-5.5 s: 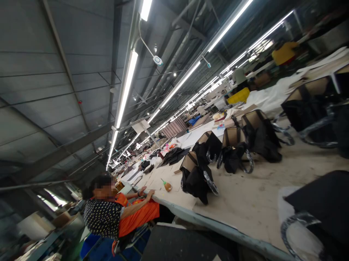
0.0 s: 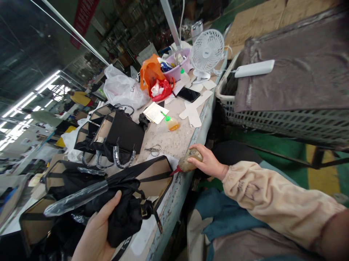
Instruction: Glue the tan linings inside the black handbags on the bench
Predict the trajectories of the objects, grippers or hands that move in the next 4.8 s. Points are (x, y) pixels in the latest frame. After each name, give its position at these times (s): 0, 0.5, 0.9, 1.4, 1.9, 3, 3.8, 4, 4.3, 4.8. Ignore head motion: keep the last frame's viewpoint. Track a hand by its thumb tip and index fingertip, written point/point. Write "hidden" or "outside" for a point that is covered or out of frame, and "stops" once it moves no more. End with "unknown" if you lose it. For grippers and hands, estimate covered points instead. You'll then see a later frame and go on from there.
black handbag with tan lining: (131, 197) (132, 193) (131, 193) (130, 185) (133, 178) (136, 166) (140, 161) (141, 161) (142, 158) (144, 155)
glue squeeze bottle with red nozzle: (189, 162) (189, 161) (186, 159) (188, 162) (185, 157) (183, 149) (177, 142) (178, 145) (179, 144) (177, 141)
left hand: (125, 197)/(127, 189) (128, 192)/(130, 187) (128, 187)/(132, 184) (128, 177)/(133, 173) (130, 169)/(135, 167) (131, 157)/(134, 154) (132, 148)/(136, 147) (134, 147)/(137, 144) (135, 143)/(139, 141) (137, 142)/(140, 140)
right hand: (188, 159)/(189, 151) (187, 161)/(188, 152) (186, 158)/(187, 150) (187, 159)/(188, 151) (185, 155)/(186, 146) (182, 145)/(184, 137) (177, 143)/(176, 134) (178, 145)/(177, 136) (178, 143)/(178, 136) (177, 145)/(175, 133)

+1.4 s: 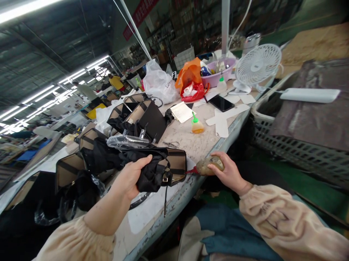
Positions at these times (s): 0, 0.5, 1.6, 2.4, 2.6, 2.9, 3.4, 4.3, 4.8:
black handbag with tan lining: (153, 167) (156, 162) (162, 153) (165, 150) (166, 150) (167, 147) stops
glue squeeze bottle with red nozzle: (208, 166) (207, 161) (206, 153) (202, 144) (203, 147) (204, 146) (205, 143) (204, 136) (205, 144)
left hand: (154, 159)/(157, 158) (156, 154)/(160, 154) (159, 143)/(162, 142) (162, 136)/(165, 136) (163, 135)/(167, 134) (165, 133)/(168, 132) stops
right hand: (209, 163)/(211, 156) (208, 158)/(210, 151) (207, 149)/(210, 142) (202, 145)/(205, 136) (203, 147)/(204, 139) (204, 146)/(205, 139) (203, 146)/(206, 134) (202, 144)/(204, 130) (204, 149)/(206, 137)

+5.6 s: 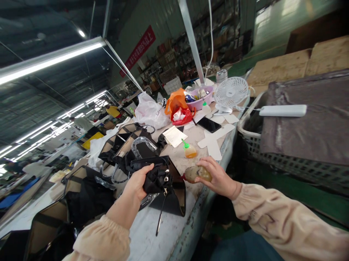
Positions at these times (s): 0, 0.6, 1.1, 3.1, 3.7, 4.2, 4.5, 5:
glue squeeze bottle with red nozzle: (196, 175) (195, 163) (192, 160) (197, 159) (200, 156) (199, 161) (198, 156) (198, 162)
right hand: (196, 178)/(196, 165) (194, 169)/(195, 154) (191, 169)/(193, 153) (194, 167)/(200, 152) (199, 161)/(204, 147) (197, 164)/(200, 151) (197, 158)/(201, 147) (195, 167)/(198, 151)

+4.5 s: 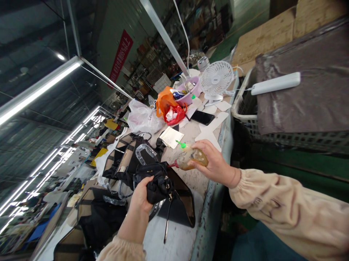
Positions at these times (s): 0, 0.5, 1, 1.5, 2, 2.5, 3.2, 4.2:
glue squeeze bottle with red nozzle: (190, 159) (189, 167) (189, 166) (190, 164) (191, 161) (192, 162) (203, 179) (193, 174)
right hand: (190, 162)/(191, 149) (188, 172)/(187, 156) (187, 173)/(186, 156) (188, 172)/(187, 155) (189, 166)/(190, 150) (189, 164)/(189, 151) (195, 173)/(195, 169) (192, 176)/(191, 164)

